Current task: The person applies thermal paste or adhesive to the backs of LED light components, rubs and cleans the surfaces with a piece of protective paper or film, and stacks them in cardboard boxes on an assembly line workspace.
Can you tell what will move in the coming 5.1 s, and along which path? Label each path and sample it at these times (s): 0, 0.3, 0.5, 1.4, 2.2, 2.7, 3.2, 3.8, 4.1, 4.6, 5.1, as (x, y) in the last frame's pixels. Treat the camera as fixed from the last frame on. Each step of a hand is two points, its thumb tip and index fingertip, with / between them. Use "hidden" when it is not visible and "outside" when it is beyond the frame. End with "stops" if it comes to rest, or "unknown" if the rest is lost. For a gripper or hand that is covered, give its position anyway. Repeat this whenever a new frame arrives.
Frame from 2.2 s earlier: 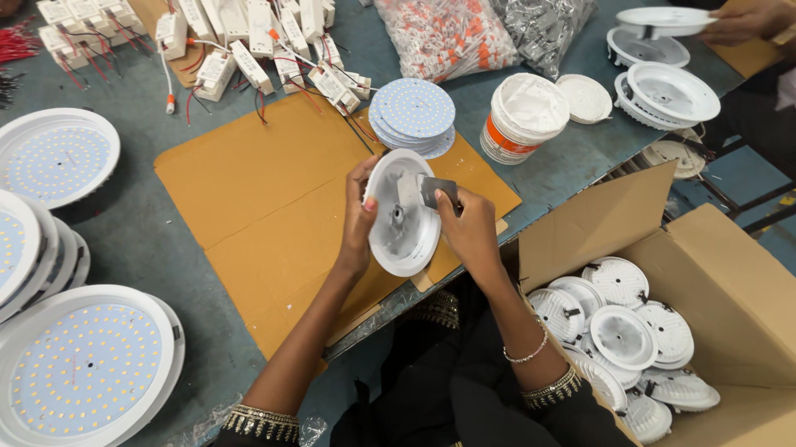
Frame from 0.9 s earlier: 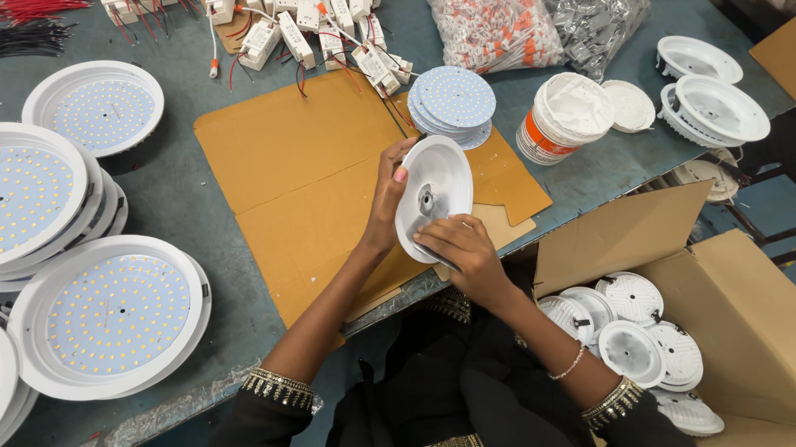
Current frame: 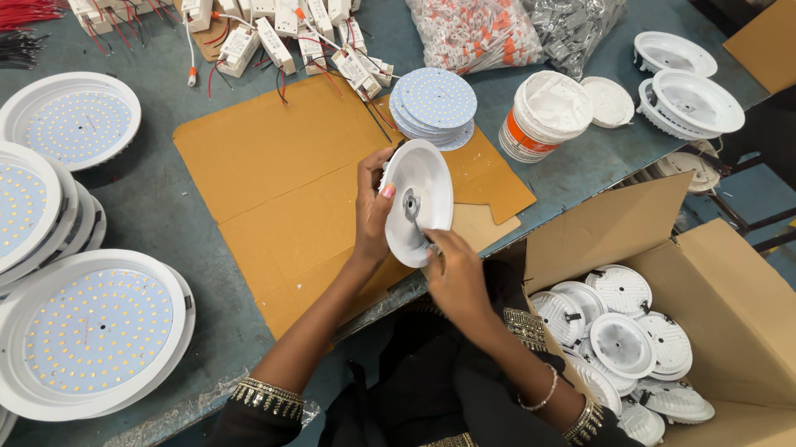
white round light housing: (417, 202) (418, 203) (417, 203) (419, 202) (420, 202) (421, 203) (405, 207) (393, 201) stops
flat metal scraper: (427, 238) (444, 201) (435, 175) (424, 237) (444, 198) (453, 224) (406, 240) (445, 189) stops
left hand: (392, 190)/(390, 153) (391, 195)/(387, 157) (391, 194)/(386, 157) (388, 191)/(384, 156) (391, 194)/(387, 159) (392, 194)/(387, 159) (370, 199)/(365, 170) (352, 177)/(360, 169) (352, 178)/(359, 163) (350, 173)/(358, 163) (343, 175)/(352, 169)
right hand: (430, 249)/(425, 227) (440, 209)/(438, 194) (442, 188)/(438, 169) (437, 247)/(425, 227) (448, 214)/(436, 196) (451, 235)/(445, 219) (409, 247)/(406, 223) (446, 194)/(447, 178) stops

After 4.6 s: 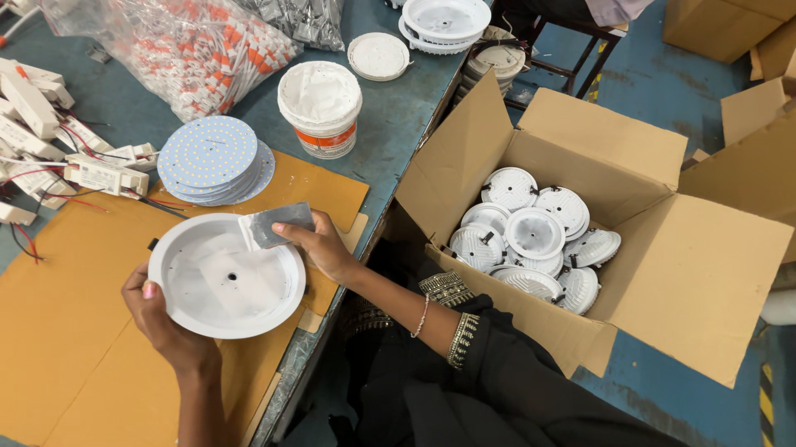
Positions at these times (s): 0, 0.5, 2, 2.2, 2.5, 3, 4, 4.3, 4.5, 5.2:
right hand: (279, 227)/(273, 207) (279, 223)/(274, 211) (280, 232)/(276, 228) (278, 232)/(272, 227) (278, 229)/(269, 219) (281, 221)/(273, 207) stops

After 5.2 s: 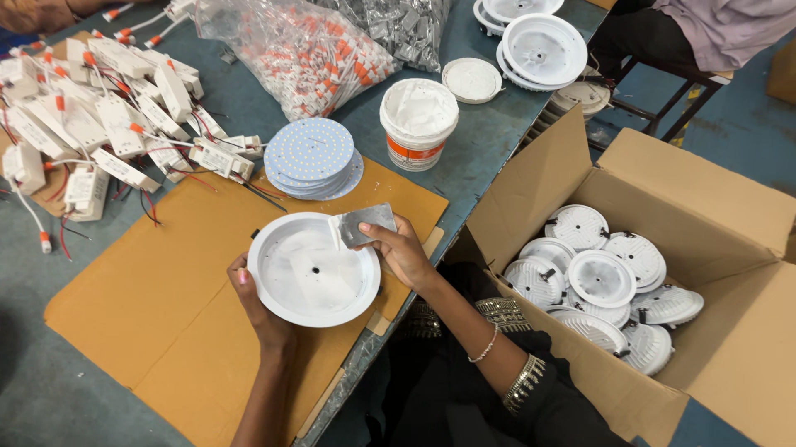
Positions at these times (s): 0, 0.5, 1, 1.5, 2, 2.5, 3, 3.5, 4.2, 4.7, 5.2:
white round light housing: (313, 269) (314, 268) (312, 269) (312, 269) (314, 270) (325, 262) (330, 255) stops
flat metal scraper: (364, 226) (364, 227) (365, 227) (364, 226) (366, 224) (364, 220) (316, 218) (322, 296) (331, 295) (364, 290) (329, 251)
left hand: (241, 276)/(260, 256) (242, 272)/(261, 256) (240, 272)/(258, 257) (242, 272)/(259, 257) (241, 273)/(257, 255) (246, 265)/(262, 245) (255, 260)/(269, 240) (247, 262)/(265, 236) (249, 264)/(268, 241) (253, 261)/(270, 244) (251, 259)/(272, 247)
right hand: (366, 225)/(357, 215) (366, 227)/(358, 215) (365, 228)/(357, 217) (365, 227)/(357, 215) (367, 225)/(361, 212) (359, 221)/(356, 212) (312, 229)/(320, 226) (343, 292)/(305, 294) (336, 301)/(347, 295) (378, 286)/(346, 290) (343, 251)/(326, 245)

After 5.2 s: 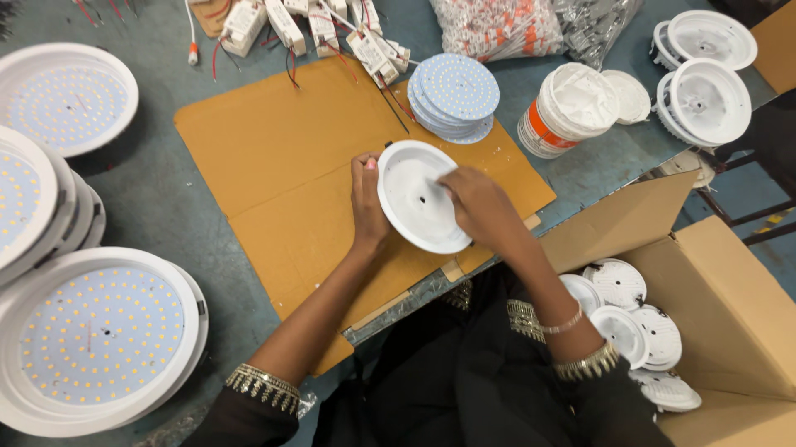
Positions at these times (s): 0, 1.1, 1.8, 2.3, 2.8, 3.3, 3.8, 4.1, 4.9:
white round light housing: (425, 196) (398, 203) (420, 196) stops
flat metal scraper: (440, 189) (467, 186) (495, 182) (487, 184) (487, 194) (479, 195) hidden hidden (476, 194)
round LED board: (456, 87) (456, 87) (480, 86) (494, 58) (420, 149) (418, 165) (478, 197) (481, 215) (283, 108)
left hand: (369, 162)/(385, 161) (347, 163)/(349, 165) (532, 115)/(480, 76) (566, 80)/outside (394, 112)/(464, 113) (373, 152)/(448, 124) (501, 252)/(487, 160) (482, 218)/(477, 194) (261, 111)/(250, 105)
right hand: (452, 195)/(440, 183) (472, 194)/(464, 184) (498, 185)/(485, 178) (491, 187)/(480, 179) (487, 184)/(481, 173) (510, 175)/(505, 172) (499, 224)/(497, 204) (522, 223)/(516, 204) (390, 82)/(403, 81)

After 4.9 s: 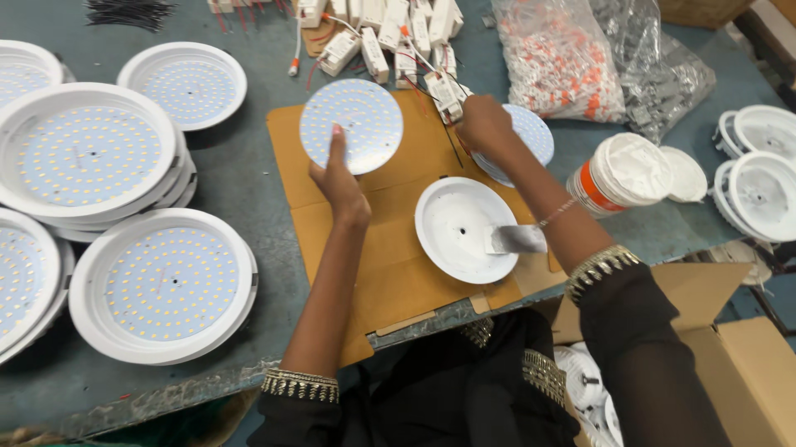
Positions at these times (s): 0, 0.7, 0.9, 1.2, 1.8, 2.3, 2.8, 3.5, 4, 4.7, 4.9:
round LED board: (352, 127) (369, 126) (369, 125) (368, 125) (368, 126) (371, 126) (377, 125) (377, 122) (370, 121) (373, 135) (365, 138)
white LED driver with wires: (444, 97) hidden hidden hidden hidden hidden (407, 79) (442, 92) (421, 115) stops
left hand: (335, 127)/(326, 119) (355, 125)/(350, 122) (355, 124)/(352, 122) (356, 125)/(356, 125) (355, 125)/(358, 126) (361, 126)/(363, 129) (363, 125)/(357, 121) (360, 122)/(353, 112) (353, 123)/(350, 114) (301, 122)/(381, 102) (298, 128)/(359, 98)
right hand: (451, 122)/(463, 123) (402, 66)/(402, 67) (399, 71)/(404, 71) (399, 76)/(407, 75) (395, 85)/(407, 78) (392, 90)/(407, 81) (411, 76)/(417, 72) (401, 35)/(411, 37) (393, 77)/(381, 90) (398, 156)/(394, 147) (389, 178)/(384, 171)

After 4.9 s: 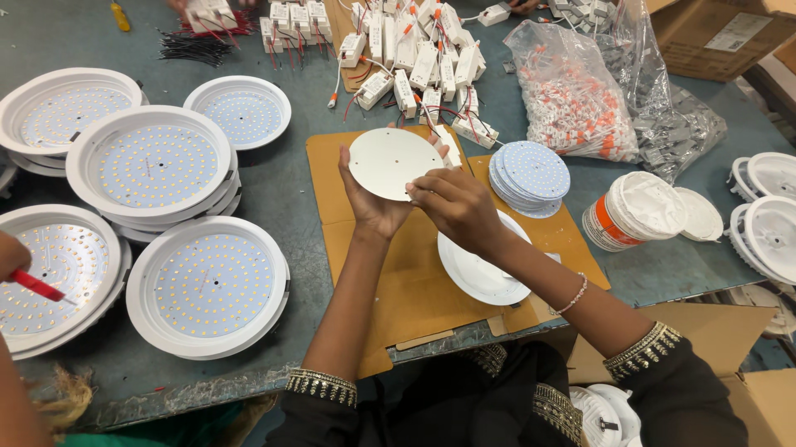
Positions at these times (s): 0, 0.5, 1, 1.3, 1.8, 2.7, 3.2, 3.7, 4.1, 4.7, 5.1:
flat metal scraper: (527, 266) (527, 266) (527, 266) (532, 268) (608, 203) (665, 190) (657, 193) (653, 180) (519, 193) (466, 209) (493, 186)
round LED board: (396, 164) (316, 162) (370, 156) (444, 188) (444, 188) (449, 193) (455, 197) (468, 209) (466, 209) (461, 207) (468, 216)
left hand: (337, 152)/(393, 129) (265, 168)/(291, 138) (319, 151)/(358, 117) (401, 168)/(455, 152) (402, 171)/(454, 150) (411, 172)/(461, 156) (419, 173)/(466, 160) (426, 180)/(486, 177) (422, 181)/(475, 180) (422, 184)/(472, 180) (441, 195)/(482, 200)
right hand: (417, 201)/(414, 193) (420, 114)/(418, 110) (559, 223)/(576, 211) (556, 266)/(561, 264) (613, 202)/(620, 205) (640, 188)/(654, 170) (641, 177)/(657, 173) (654, 178)/(665, 169) (518, 208)/(513, 184) (472, 250)/(460, 217) (497, 208)/(492, 185)

